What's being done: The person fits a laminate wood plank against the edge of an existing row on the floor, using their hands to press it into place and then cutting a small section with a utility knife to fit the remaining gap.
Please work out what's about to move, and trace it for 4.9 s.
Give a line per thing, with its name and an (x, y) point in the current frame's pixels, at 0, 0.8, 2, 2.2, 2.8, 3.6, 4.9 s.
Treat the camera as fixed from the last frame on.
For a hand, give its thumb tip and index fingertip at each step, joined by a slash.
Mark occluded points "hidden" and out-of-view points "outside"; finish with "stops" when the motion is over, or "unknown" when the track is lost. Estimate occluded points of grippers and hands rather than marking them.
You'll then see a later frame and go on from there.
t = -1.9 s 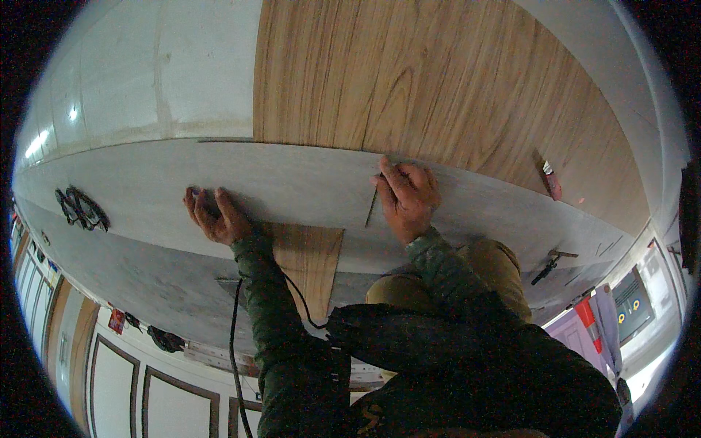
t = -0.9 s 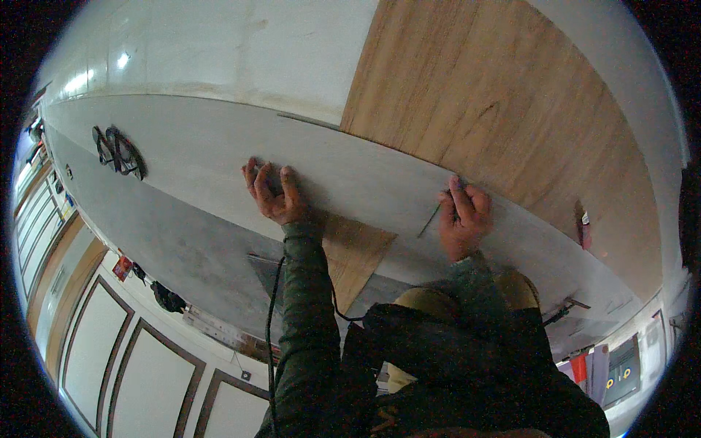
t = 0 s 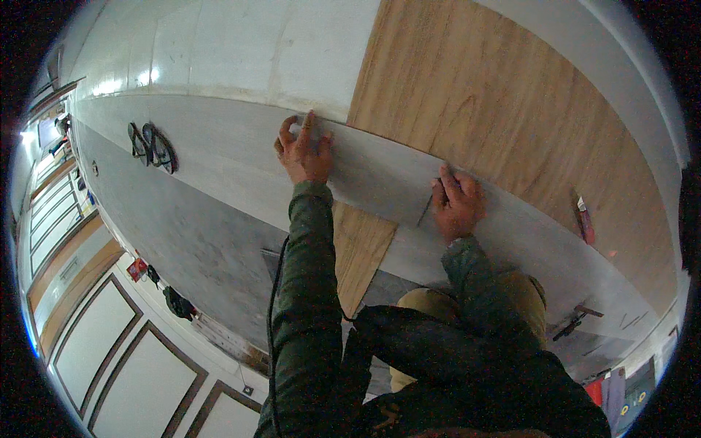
left hand: (324, 139)/(313, 113) (318, 134)/(313, 116) (307, 136)/(302, 118) (305, 135)/(302, 119) (310, 138)/(308, 117) (321, 139)/(302, 129) (325, 125)/(300, 125)

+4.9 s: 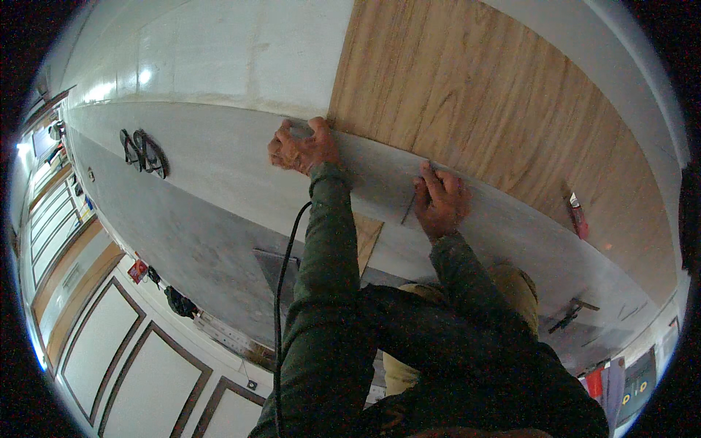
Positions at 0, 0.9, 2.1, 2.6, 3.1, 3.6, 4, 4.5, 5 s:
red utility knife: (577, 216) (577, 216) (385, 123) (355, 131) (356, 131) (350, 136) (348, 135) (353, 133) (379, 146)
left hand: (311, 124)/(286, 125) (404, 160)/(318, 133) (418, 157)/(339, 129) (410, 152)/(347, 135) unknown
right hand: (418, 182)/(424, 167) (419, 181)/(421, 163) (404, 131)/(413, 127) (366, 132)/(387, 133) (366, 134)/(388, 136) (360, 137)/(382, 145) (357, 140)/(377, 149) (362, 139)/(386, 148) (380, 147)/(402, 154)

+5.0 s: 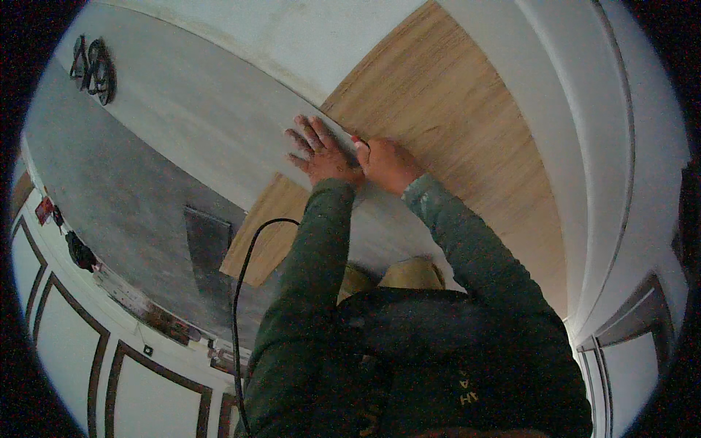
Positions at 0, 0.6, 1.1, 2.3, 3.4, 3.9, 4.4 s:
grey plank piece: (314, 164) (326, 165) hidden (332, 168) (252, 153) (216, 141) (216, 141)
red utility knife: (357, 141) (374, 155) (389, 165) (422, 189) (462, 238) stops
wood-grain laminate plank: (368, 80) (368, 80) (368, 80) (368, 80) (368, 80) (341, 153) (335, 142)
left hand: (355, 146)/(311, 117) (366, 159)/(306, 116) unknown
right hand: (352, 140)/(364, 151) (374, 158)/(386, 168) (387, 169)/(396, 179) (419, 194)/(424, 198) (462, 244)/(468, 244) (469, 251)/(475, 250) (463, 255)/(467, 252)

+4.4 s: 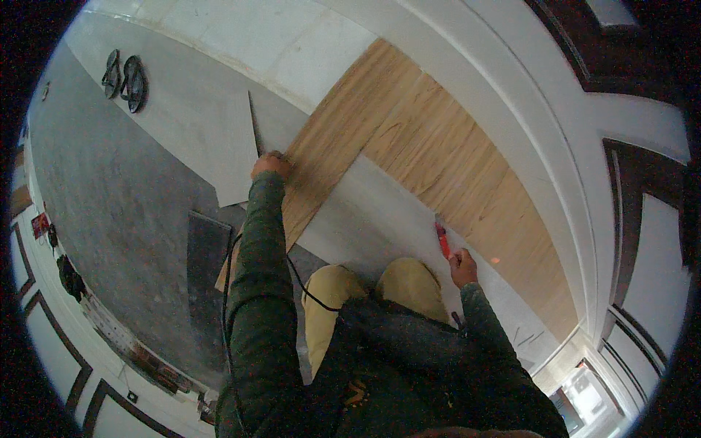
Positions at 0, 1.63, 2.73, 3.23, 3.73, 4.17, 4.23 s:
red utility knife: (442, 240) (444, 268) stops
wood-grain laminate plank: (320, 151) (401, 263) (365, 303) (485, 236) (447, 211) (490, 168) (494, 172)
left hand: (291, 166)/(277, 159) (315, 333)/(312, 323) (330, 390)/(331, 373) (364, 302)/(348, 286) (352, 268)/(334, 253) (347, 242)/(325, 234) (331, 236)/(315, 229)
right hand: (450, 255)/(453, 254) (546, 293)/(532, 234) (405, 272)/(385, 256) (594, 322)/(609, 269) (569, 256)/(562, 210) (543, 228)/(539, 202) (558, 234)/(553, 207)

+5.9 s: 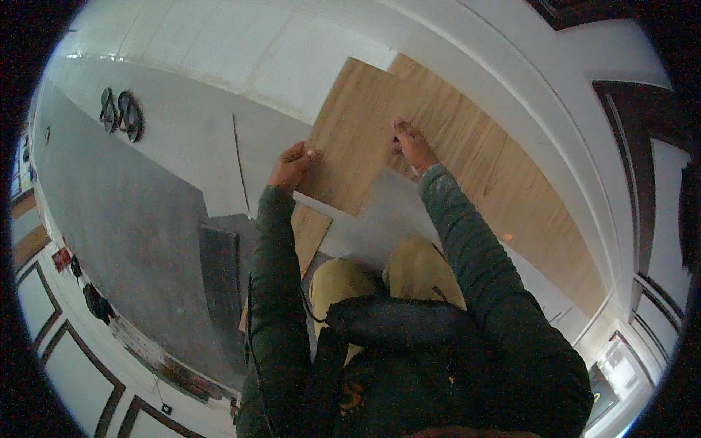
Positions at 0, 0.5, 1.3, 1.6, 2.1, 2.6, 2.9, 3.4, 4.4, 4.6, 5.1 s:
wood-grain laminate plank: (350, 134) (344, 100) (346, 95) (346, 97) (351, 100) (338, 102) (337, 100) (338, 103) (336, 101) (336, 101) (344, 95)
left hand: (313, 151)/(316, 146) (305, 114)/(307, 113) (311, 117)/(306, 89) (321, 123)/(310, 89) (338, 126)/(311, 92) (375, 124)/(357, 103) (371, 130)/(359, 108) (360, 98)/(348, 76) (341, 165)/(324, 145) (341, 162)/(326, 144) (346, 156)/(328, 140)
right hand: (390, 123)/(386, 126) (396, 148)/(413, 124) (396, 152)/(411, 131) (396, 154)/(412, 130) (398, 151)/(414, 127) (401, 148)/(417, 126) (402, 147)/(419, 126) (401, 151)/(420, 131) (400, 148)/(417, 126) (400, 147)/(416, 123) (347, 77)/(344, 54)

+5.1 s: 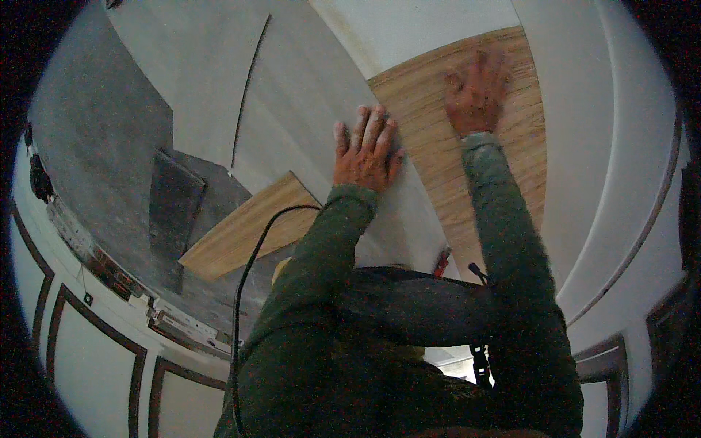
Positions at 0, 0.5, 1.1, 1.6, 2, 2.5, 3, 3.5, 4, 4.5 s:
wood-grain laminate plank: (449, 88) (444, 81) (459, 81) (449, 77) (451, 83) (448, 92) (448, 92) (461, 88) (423, 53) (446, 93)
left hand: (397, 152)/(388, 120) (387, 158)/(384, 126) (379, 159)/(378, 128) (387, 151)/(380, 127) (389, 148)/(377, 130) (383, 142)/(379, 125) (345, 95)/(329, 78) (411, 50)/(399, 25) (351, 47)/(351, 42) (453, 93)/(451, 88)
right hand: (469, 70)/(490, 45) (446, 72)/(467, 42) (448, 64)/(470, 33) (452, 52)/(464, 24) (462, 53)/(483, 26) (469, 140)/(487, 119) (453, 153)/(469, 133) (448, 149)/(463, 130) (443, 150)/(458, 130) (441, 149)/(456, 129)

